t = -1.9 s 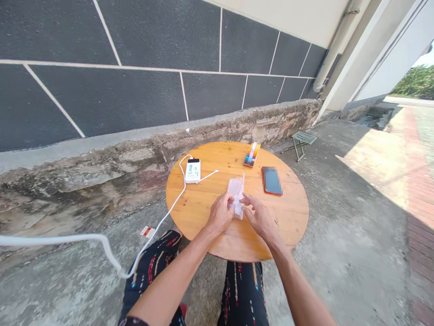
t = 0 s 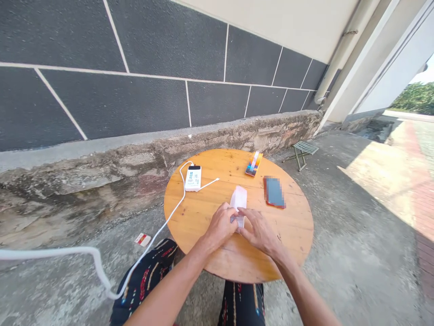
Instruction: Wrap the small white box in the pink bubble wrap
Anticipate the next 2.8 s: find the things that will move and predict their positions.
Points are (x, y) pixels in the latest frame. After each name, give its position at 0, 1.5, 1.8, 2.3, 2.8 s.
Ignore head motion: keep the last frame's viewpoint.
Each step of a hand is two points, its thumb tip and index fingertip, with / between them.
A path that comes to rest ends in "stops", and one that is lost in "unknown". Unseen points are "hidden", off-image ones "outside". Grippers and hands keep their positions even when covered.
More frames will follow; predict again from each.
pink bubble wrap: (239, 206) (239, 210) (237, 223) (238, 219) (237, 217)
small white box: hidden (238, 223) (237, 235) (238, 225) (236, 227)
left hand: (234, 220)/(239, 218) (234, 223)/(240, 222) (234, 231)/(238, 231) (236, 218)/(233, 229) (232, 237)/(242, 223)
right hand: (241, 227)/(239, 210) (244, 233)/(239, 220) (243, 242)/(240, 231) (241, 224)/(245, 232) (239, 233)/(238, 225)

